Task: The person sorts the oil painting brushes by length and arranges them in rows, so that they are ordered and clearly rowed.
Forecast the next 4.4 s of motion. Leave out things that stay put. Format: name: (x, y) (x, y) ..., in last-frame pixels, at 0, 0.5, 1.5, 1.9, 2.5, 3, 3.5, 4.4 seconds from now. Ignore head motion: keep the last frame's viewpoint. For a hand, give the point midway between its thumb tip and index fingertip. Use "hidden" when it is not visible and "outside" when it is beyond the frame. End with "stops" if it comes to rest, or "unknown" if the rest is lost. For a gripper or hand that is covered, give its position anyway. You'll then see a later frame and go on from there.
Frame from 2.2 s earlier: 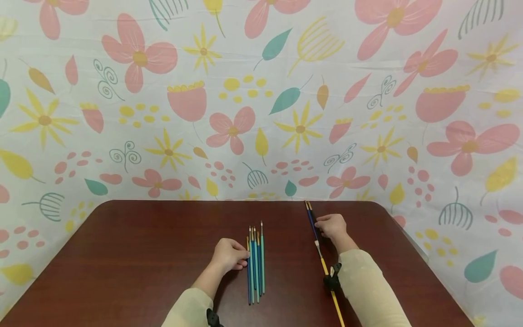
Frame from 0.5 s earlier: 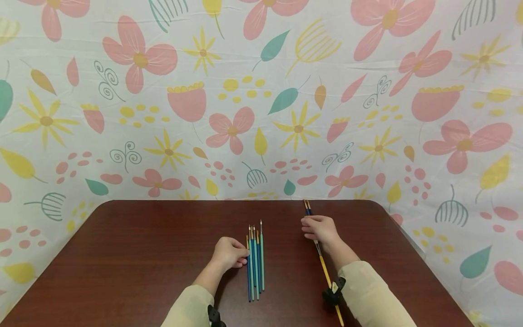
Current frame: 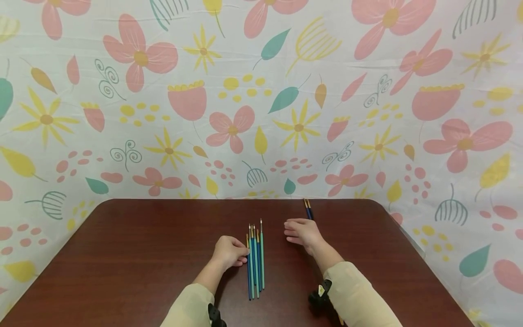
long mint-green paintbrush: (262, 255) (262, 255) (260, 257) (262, 258) (267, 256) (277, 258) (288, 257) (317, 261)
right hand: (295, 222) (275, 233) (267, 237) (266, 237) (272, 234) (282, 233) (294, 232) (322, 235)

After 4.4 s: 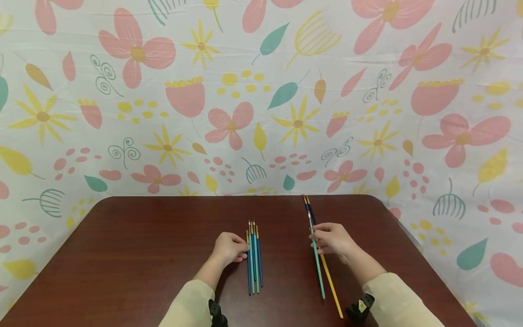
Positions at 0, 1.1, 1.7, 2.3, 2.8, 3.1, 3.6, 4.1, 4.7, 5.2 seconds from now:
long mint-green paintbrush: (316, 256) (335, 272) (337, 276) (334, 278) (331, 271) stops
right hand: (322, 230) (337, 248) (334, 253) (334, 250) (331, 237) (323, 231) (310, 230) (299, 231) (283, 231) (274, 233)

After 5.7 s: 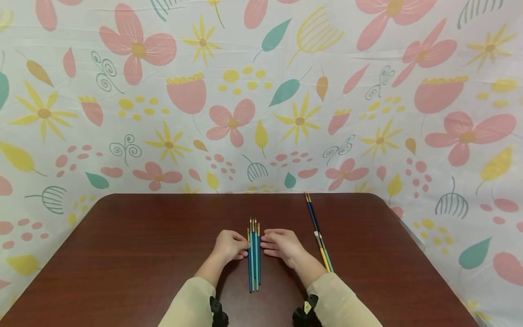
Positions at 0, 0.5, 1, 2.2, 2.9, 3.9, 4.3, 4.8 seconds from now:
short blue paintbrush: (259, 254) (259, 253) (261, 256) (282, 249) (299, 238) (315, 229) (320, 224) (320, 217)
right hand: (273, 233) (268, 236) (266, 237) (289, 228) (306, 224) (323, 218) (328, 214) (328, 207)

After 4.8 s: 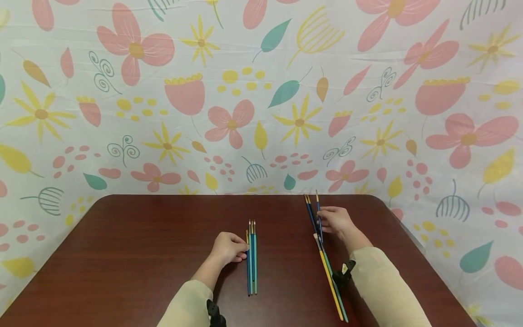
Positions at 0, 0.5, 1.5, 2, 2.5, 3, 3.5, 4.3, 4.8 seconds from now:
right hand: (327, 209) (329, 209) (326, 211) (328, 211) (326, 212) (318, 216) (309, 220) (291, 228) (282, 232)

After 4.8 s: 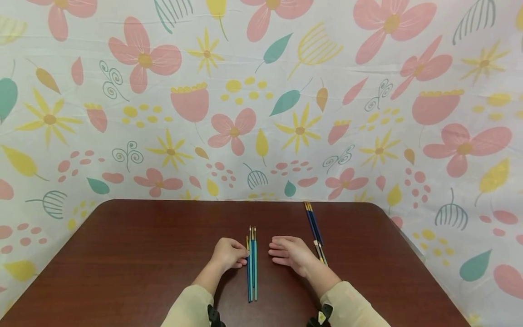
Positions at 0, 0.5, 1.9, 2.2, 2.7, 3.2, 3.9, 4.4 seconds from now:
long mint-green paintbrush: (256, 264) (256, 264) (255, 264) (255, 263) (261, 263) (269, 263) (286, 262) (299, 262)
right hand: (282, 238) (271, 240) (262, 242) (263, 243) (268, 241) (276, 240) (294, 237) (305, 237)

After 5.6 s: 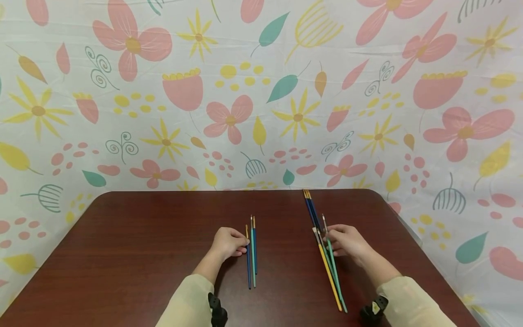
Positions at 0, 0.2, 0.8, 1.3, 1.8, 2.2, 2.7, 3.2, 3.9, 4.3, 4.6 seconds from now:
long mint-green paintbrush: (332, 257) (334, 260) (337, 267) (338, 271) (336, 272) (335, 271) (332, 264) stops
right hand: (336, 231) (337, 234) (338, 244) (337, 249) (337, 250) (337, 244) (333, 235) (321, 228) (301, 225) (290, 226) (280, 228)

